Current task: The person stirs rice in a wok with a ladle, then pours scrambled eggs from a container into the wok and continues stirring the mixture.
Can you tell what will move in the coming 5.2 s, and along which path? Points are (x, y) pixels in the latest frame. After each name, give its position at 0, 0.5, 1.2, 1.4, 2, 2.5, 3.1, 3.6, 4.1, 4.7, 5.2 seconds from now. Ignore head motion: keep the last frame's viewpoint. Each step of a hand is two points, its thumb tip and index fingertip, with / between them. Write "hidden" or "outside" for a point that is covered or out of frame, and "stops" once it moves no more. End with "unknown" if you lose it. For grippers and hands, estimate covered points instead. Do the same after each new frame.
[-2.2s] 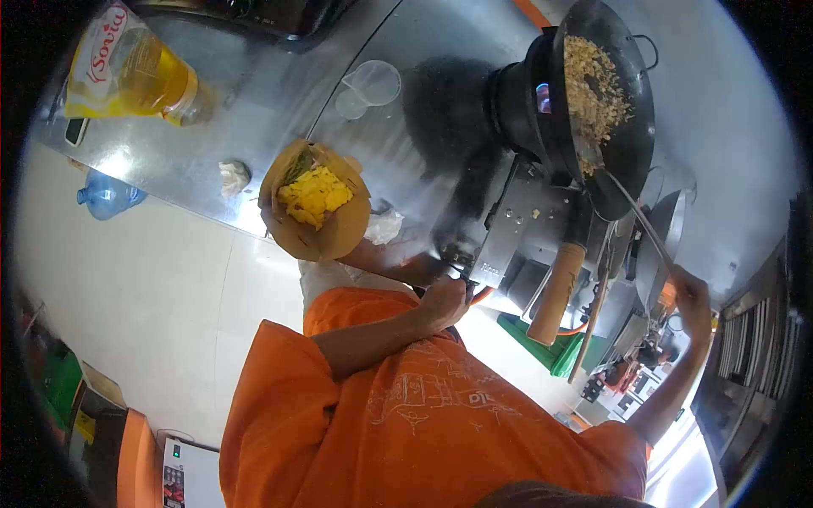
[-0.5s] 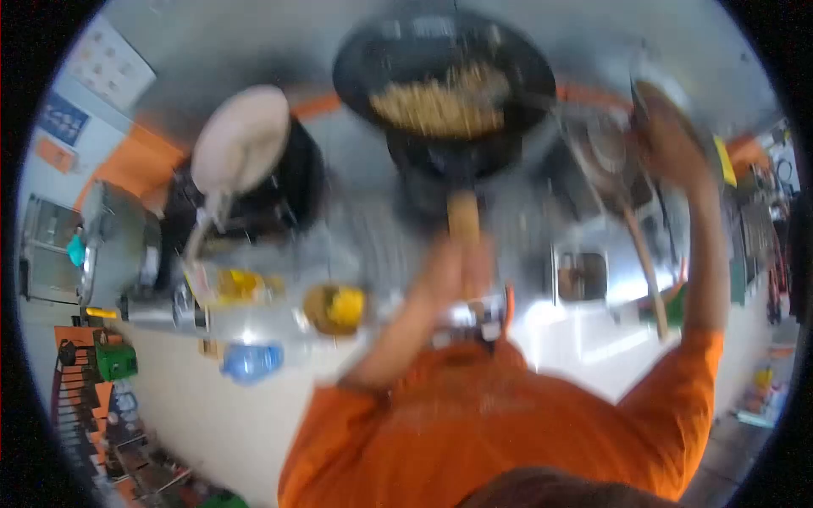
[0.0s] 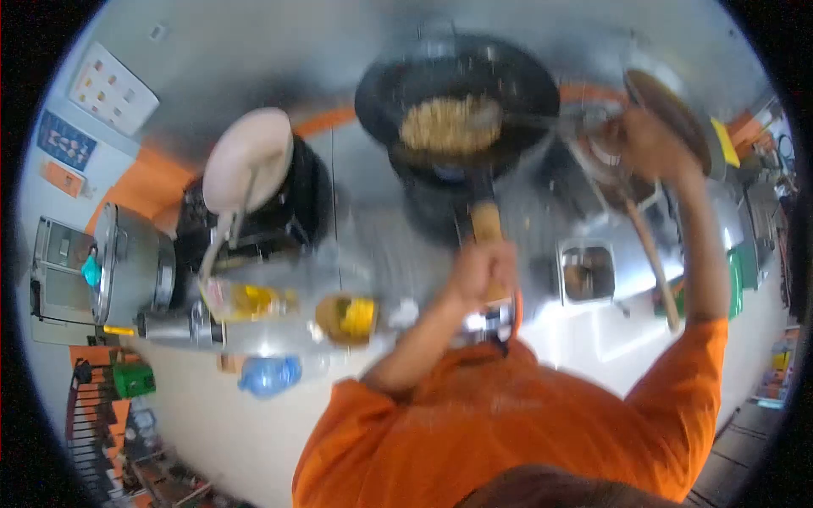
black wok with wooden handle: (457, 104) (461, 114) (462, 125) (462, 126) (462, 124) (464, 130) (462, 131) (447, 106) (458, 99) (469, 78) (471, 112)
long metal ladle spatula: (544, 122) (495, 173) (518, 154) (552, 130) (500, 176) (488, 183) (511, 174) (525, 159) (549, 157) (571, 147) (584, 154)
left hand: (513, 304)/(513, 306) (510, 217)/(524, 234) (524, 238)/(527, 250) (522, 233)/(530, 250) (513, 221)/(527, 231) (523, 237)/(521, 259) (522, 243)/(526, 256) (539, 302)/(542, 294) (551, 266)/(567, 261) (533, 325)/(533, 326) (538, 266)/(535, 266)
right hand: (616, 164)/(620, 152) (510, 254)/(526, 249) (553, 169)/(555, 164) (634, 87)/(625, 65) (519, 276)/(534, 243) (519, 303)/(545, 312) (537, 190)/(555, 200) (543, 173)/(546, 163) (569, 146)/(562, 147) (640, 291)/(630, 292) (637, 162)/(637, 173)

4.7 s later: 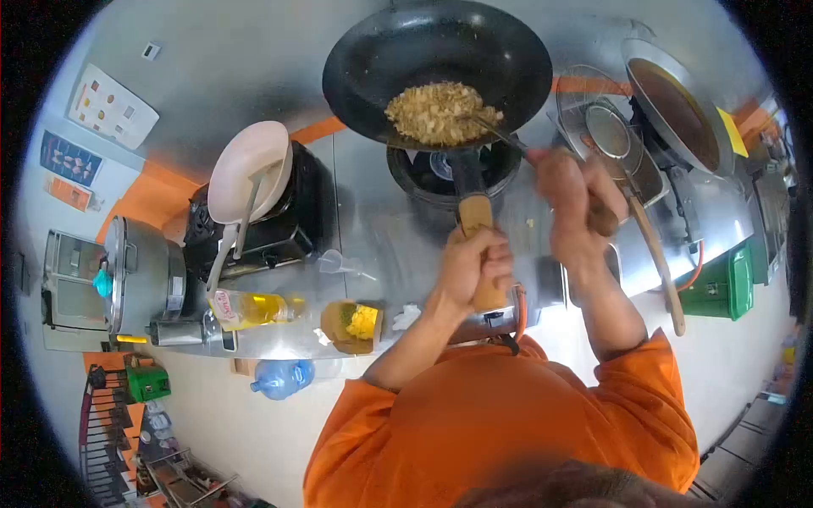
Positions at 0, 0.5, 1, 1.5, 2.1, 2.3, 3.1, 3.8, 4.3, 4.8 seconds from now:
black wok with wooden handle: (438, 79) (438, 112) (439, 129) (439, 132) (442, 133) (440, 134) (436, 138) (444, 134) (454, 130) (457, 132)
long metal ladle spatula: (514, 144) (533, 149) (534, 147) (511, 145) (494, 141) (485, 151) (517, 138) (510, 87) (489, 75) (506, 82)
left hand: (504, 327)/(504, 328) (497, 268)/(494, 268) (505, 277)/(500, 274) (500, 279)/(500, 273) (502, 274)/(504, 276) (502, 272)/(503, 273) (491, 281)/(495, 276) stops
right hand: (599, 297)/(588, 298) (594, 152)/(597, 164) (608, 157)/(598, 146) (577, 167)/(569, 162) (558, 172)/(553, 166) (550, 170)/(543, 162) (595, 146)/(594, 144) (556, 59)/(560, 57) (538, 46)/(547, 45) (561, 57)/(565, 54)

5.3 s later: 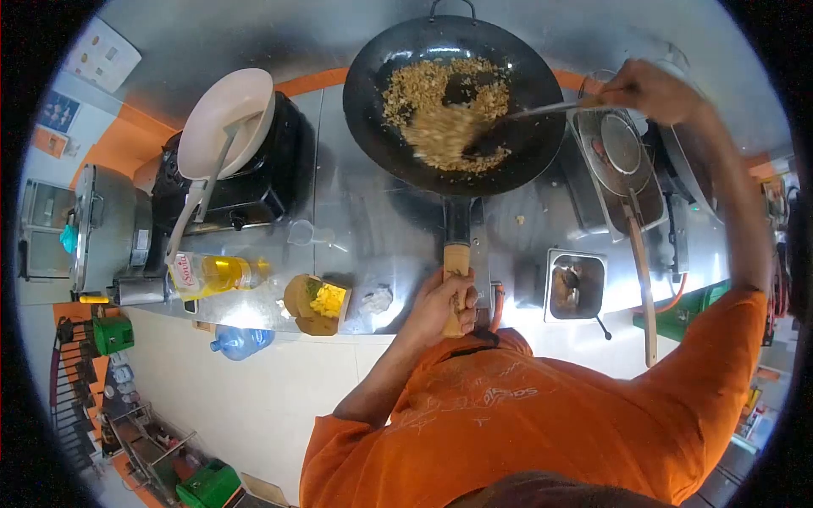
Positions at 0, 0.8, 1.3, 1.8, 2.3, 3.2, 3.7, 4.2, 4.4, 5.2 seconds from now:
black wok with wooden handle: (453, 108) (448, 111) (454, 60) (447, 79) (437, 106) (441, 109) (439, 111) (438, 115) (437, 112) (456, 107)
long metal ladle spatula: (540, 112) (506, 126) (581, 106) (570, 109) (516, 148) (512, 120) (501, 112) (508, 130) (567, 95) (459, 35)
left hand: (468, 281)/(474, 277) (479, 288)/(476, 283) (442, 309)/(443, 320) (458, 291)/(443, 303) (469, 288)/(464, 282) (471, 288)/(469, 283) (470, 288)/(468, 284) (468, 288)/(466, 283) (465, 288)/(465, 283) (460, 284)/(458, 280)
right hand: (615, 104)/(620, 97) (573, 169)/(579, 174) (636, 180)/(646, 168) (643, 153)/(642, 142) (582, 167)/(587, 169) (568, 155)/(571, 159) (561, 148)/(561, 145) (570, 172)/(573, 173) (631, 108)/(647, 115) outside

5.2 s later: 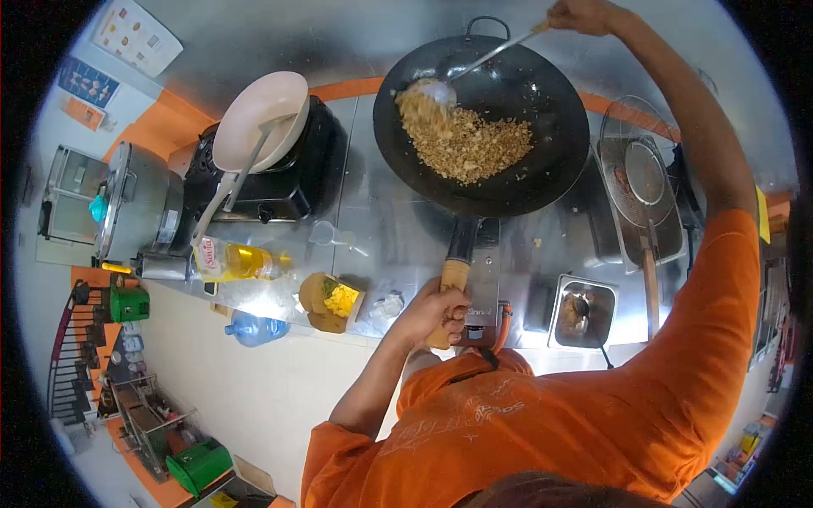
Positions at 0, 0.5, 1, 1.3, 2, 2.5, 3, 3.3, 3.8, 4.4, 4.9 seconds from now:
black wok with wooden handle: (480, 127) (488, 125) (483, 127) (470, 131) (448, 127) stops
long metal ladle spatula: (489, 55) (535, 70) (587, 155) (540, 186) (512, 187) (492, 150) (510, 154) (510, 159) (500, 145) (515, 157) (502, 126)
right hand: (559, 19)/(575, 20) (579, 42)/(592, 38) (646, 139)/(647, 141) (599, 200)/(591, 191) (554, 217)/(556, 210) (551, 189)/(546, 177) (583, 195)/(573, 188) (577, 197)/(575, 193) (571, 172)/(574, 171) (581, 180)/(580, 178) (583, 121)/(597, 128)

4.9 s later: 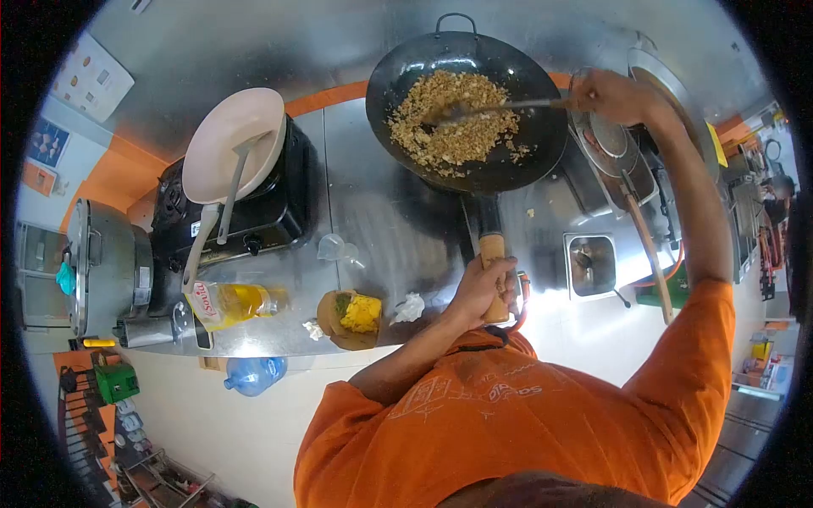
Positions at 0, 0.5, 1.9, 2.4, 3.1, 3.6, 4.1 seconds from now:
black wok with wooden handle: (466, 114) (466, 114) hidden hidden (459, 97) (468, 89) (468, 115)
long metal ladle spatula: (512, 105) (557, 110) hidden hidden (582, 22) (582, 37) (532, 129)
right hand: (584, 94)/(591, 98) (610, 99)/(618, 103) unknown

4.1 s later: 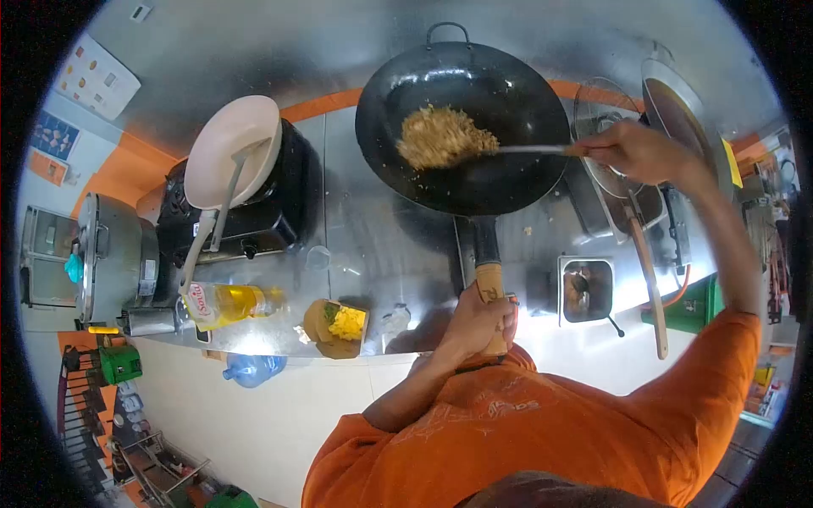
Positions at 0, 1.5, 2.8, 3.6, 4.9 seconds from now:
long metal ladle spatula: (523, 150) (491, 174) (491, 185) (489, 218) (513, 217)
brown paper takeout box: (335, 328) (335, 328) (347, 324) (362, 368) (388, 135)
yellow scrambled eggs: (347, 323) (347, 323) (343, 319) (355, 365) hidden
small clear bag of green herbs: (332, 312) hidden (362, 303) (380, 348) (388, 286)
left hand: (511, 308)/(506, 303) (367, 374)/(345, 379) (357, 342)/(313, 333) (373, 391)/(321, 372) (357, 168)/(332, 117)
right hand: (597, 158)/(586, 152) (552, 212)/(542, 198) (547, 227)/(542, 214) (378, 353)/(371, 334) (605, 250)/(627, 239)

